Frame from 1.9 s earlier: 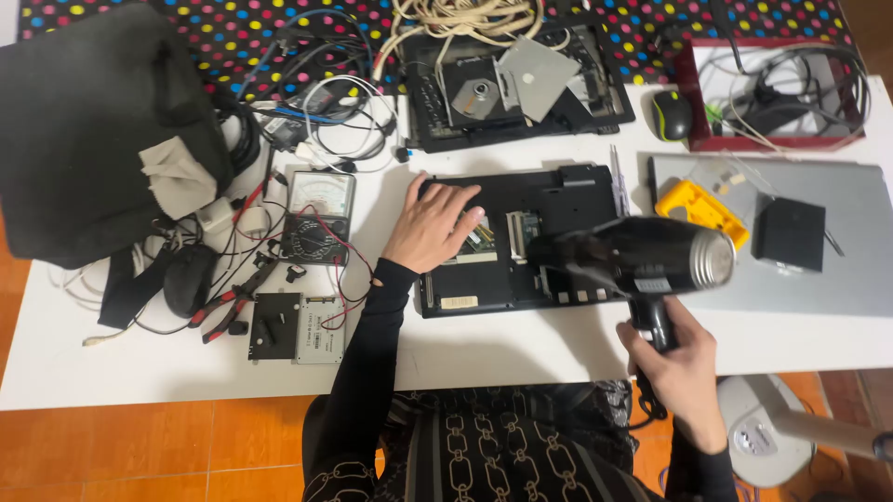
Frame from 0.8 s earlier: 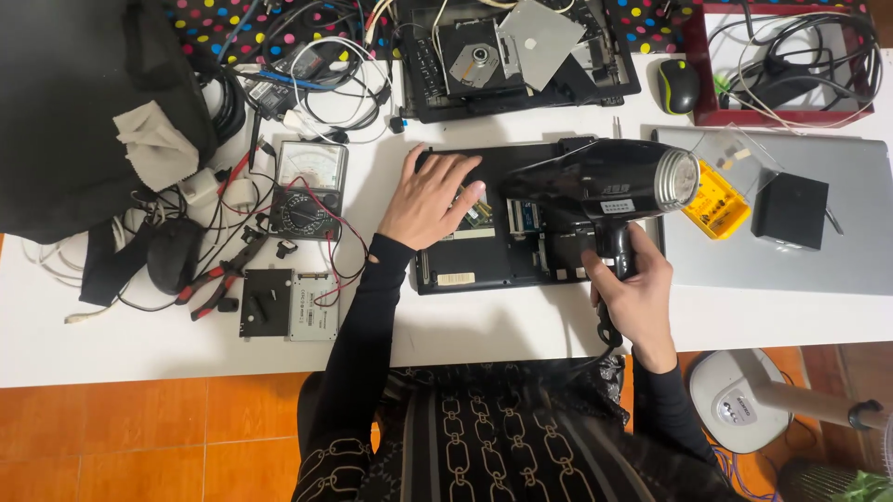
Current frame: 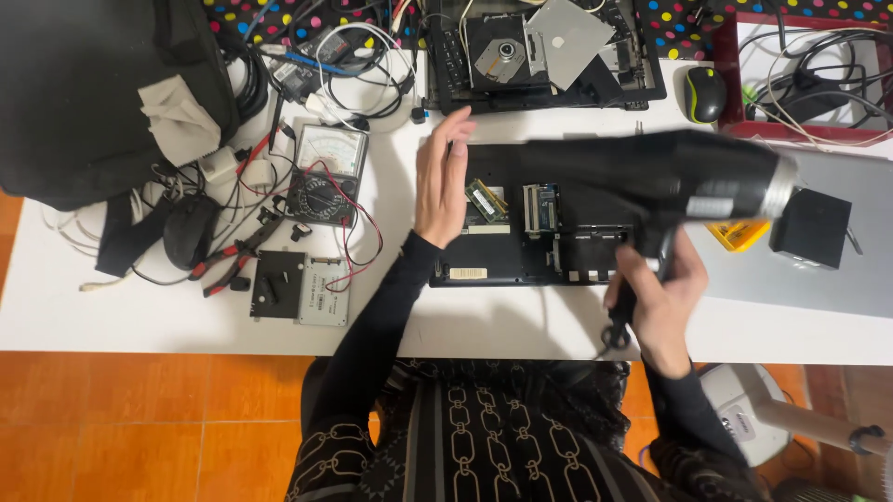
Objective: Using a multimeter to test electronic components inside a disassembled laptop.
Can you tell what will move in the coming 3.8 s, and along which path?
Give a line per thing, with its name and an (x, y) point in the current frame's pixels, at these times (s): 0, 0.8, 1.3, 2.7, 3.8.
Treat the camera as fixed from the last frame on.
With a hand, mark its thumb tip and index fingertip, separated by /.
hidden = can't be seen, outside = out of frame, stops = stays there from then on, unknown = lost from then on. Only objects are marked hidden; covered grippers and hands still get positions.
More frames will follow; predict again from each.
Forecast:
black hair dryer: (664, 184) outside outside outside outside
green RAM stick: (483, 201) (483, 201) (483, 201) (475, 194) (417, 128)
left hand: (459, 143)/(463, 112) (446, 249)/(413, 205) (426, 235)/(393, 197) (489, 214)/(473, 168) (443, 144)/(384, 106)
right hand: (624, 251)/(632, 235) outside (355, 2)/(359, 13) (581, 214)/(574, 177) (486, 210)/(491, 186)

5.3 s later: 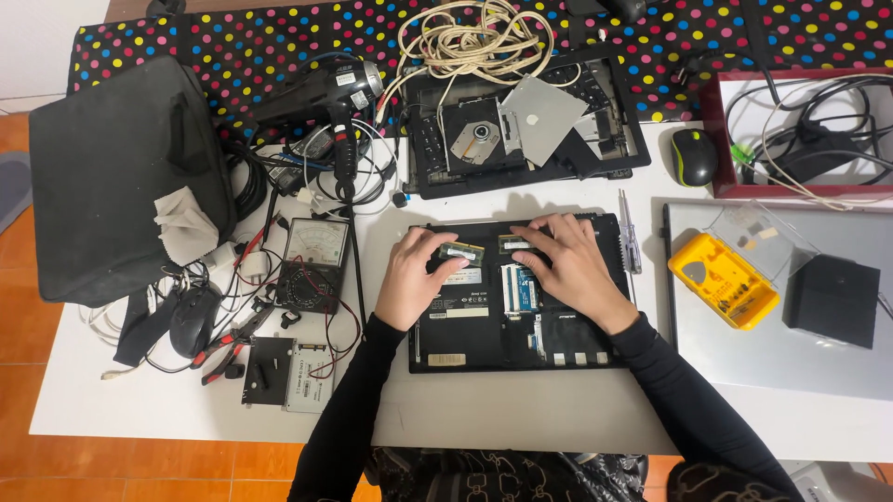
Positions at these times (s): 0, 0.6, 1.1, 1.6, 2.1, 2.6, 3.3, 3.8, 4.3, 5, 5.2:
green RAM stick: (516, 244) (515, 250) (515, 250) (515, 250) (514, 249) (510, 252) (496, 256) (494, 251) stops
red multimeter probe: (253, 243) (253, 243) (253, 243) (253, 243) (253, 243) (253, 243) (253, 243) (241, 237) (233, 242) (230, 256) (207, 266)
left hand: (464, 263)/(453, 237) (470, 267)/(457, 237) (469, 265)/(457, 241) (469, 264)/(458, 241) (469, 263)/(458, 243) (467, 261)/(451, 227) (226, 255)/(214, 235) (236, 248)/(225, 242) (226, 248)/(216, 240) (217, 274)/(200, 245) (191, 287)/(190, 267)
right hand: (515, 260)/(514, 229) (516, 265)/(513, 235) (516, 265)/(513, 233) (517, 265)/(515, 237) (517, 264)/(513, 237) (515, 265)/(507, 240) (507, 262)/(501, 239) (504, 263)/(494, 242) stops

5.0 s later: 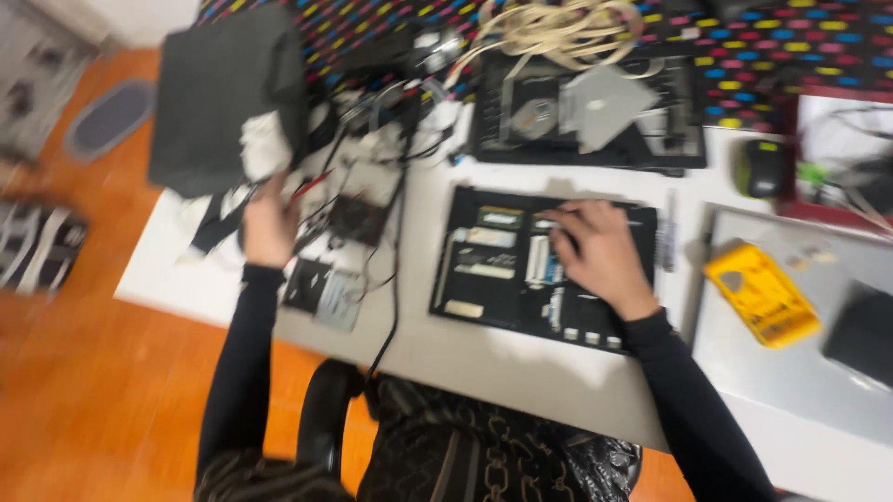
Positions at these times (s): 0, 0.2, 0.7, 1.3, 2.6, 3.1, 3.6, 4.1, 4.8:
green RAM stick: (544, 223) (545, 222) (555, 221) (566, 220) stops
red multimeter probe: (306, 187) (287, 188) (355, 195) (481, 234) (509, 223) (544, 189) (562, 195) (580, 194) (588, 193)
black multimeter probe: hidden hidden hidden hidden (367, 120) (461, 158) (516, 182) (512, 178) (495, 180)
left hand: (292, 200)/(284, 171) (271, 202)/(274, 185) (336, 238)/(333, 219) (367, 226)/(376, 198) (357, 121)/(353, 109) (440, 152)/(435, 133) (505, 179)/(511, 149) (498, 181)/(498, 173) (500, 192)/(503, 179)
right hand: (556, 235)/(550, 215) (550, 235)/(543, 213) (512, 237)/(499, 207) (473, 255)/(464, 233) (496, 244)/(491, 227) (527, 209)/(526, 181) (541, 212)/(549, 172) (586, 185)/(576, 195) (574, 199)/(575, 185)

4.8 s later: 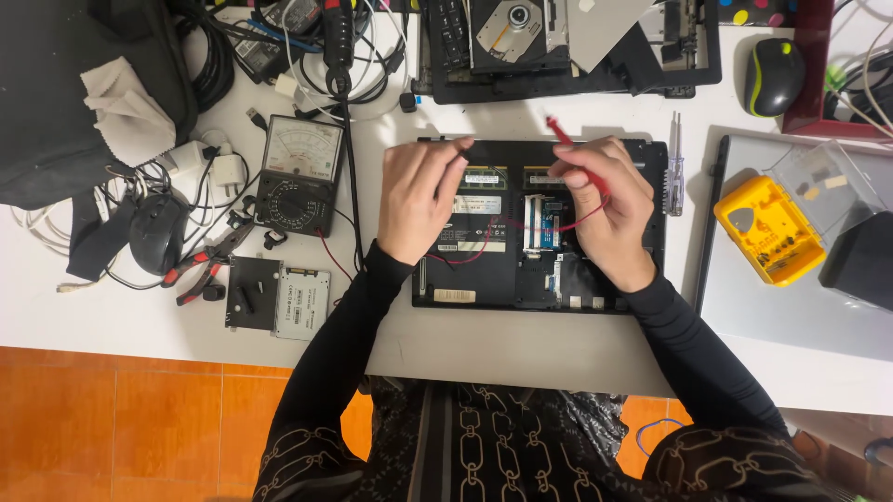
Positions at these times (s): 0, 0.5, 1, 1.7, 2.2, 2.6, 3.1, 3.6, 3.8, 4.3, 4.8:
red multimeter probe: (575, 153) (486, 154) (466, 155) (417, 160) (415, 158) (423, 153) (427, 155) (438, 163) stops
black multimeter probe: (453, 145) (480, 171) (455, 200) (527, 184) (562, 145) (528, 159) (544, 171) (534, 173) stops
left hand: (462, 159)/(464, 143) (477, 181)/(473, 157) (467, 205)/(487, 207) (411, 171)/(404, 156) (407, 159)/(403, 155) (426, 152)/(428, 144) (427, 151)/(428, 146) (441, 158)/(439, 157) (445, 161)/(443, 159) (448, 166)/(446, 162) (448, 167)/(446, 163)
right hand: (564, 172)/(562, 150) (478, 189)/(471, 151) (491, 201)/(451, 168) (529, 235)/(526, 137) (544, 157)/(547, 142) (528, 174)/(524, 150) (527, 174)/(523, 155) (520, 172)/(516, 171) stops

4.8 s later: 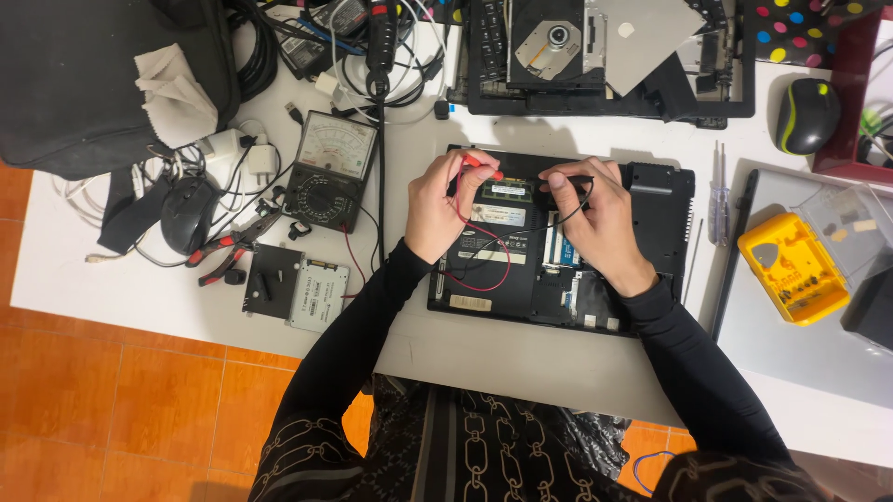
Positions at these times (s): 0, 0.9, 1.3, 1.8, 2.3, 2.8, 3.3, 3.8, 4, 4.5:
left hand: (487, 166)/(485, 162) (488, 168)/(489, 162) (488, 168)/(486, 163) (487, 170)/(484, 163) (485, 170)/(485, 164) (486, 169)/(486, 163) (486, 165)/(484, 161) (484, 163)/(482, 159) (484, 163)/(480, 159) (474, 155)/(469, 151)

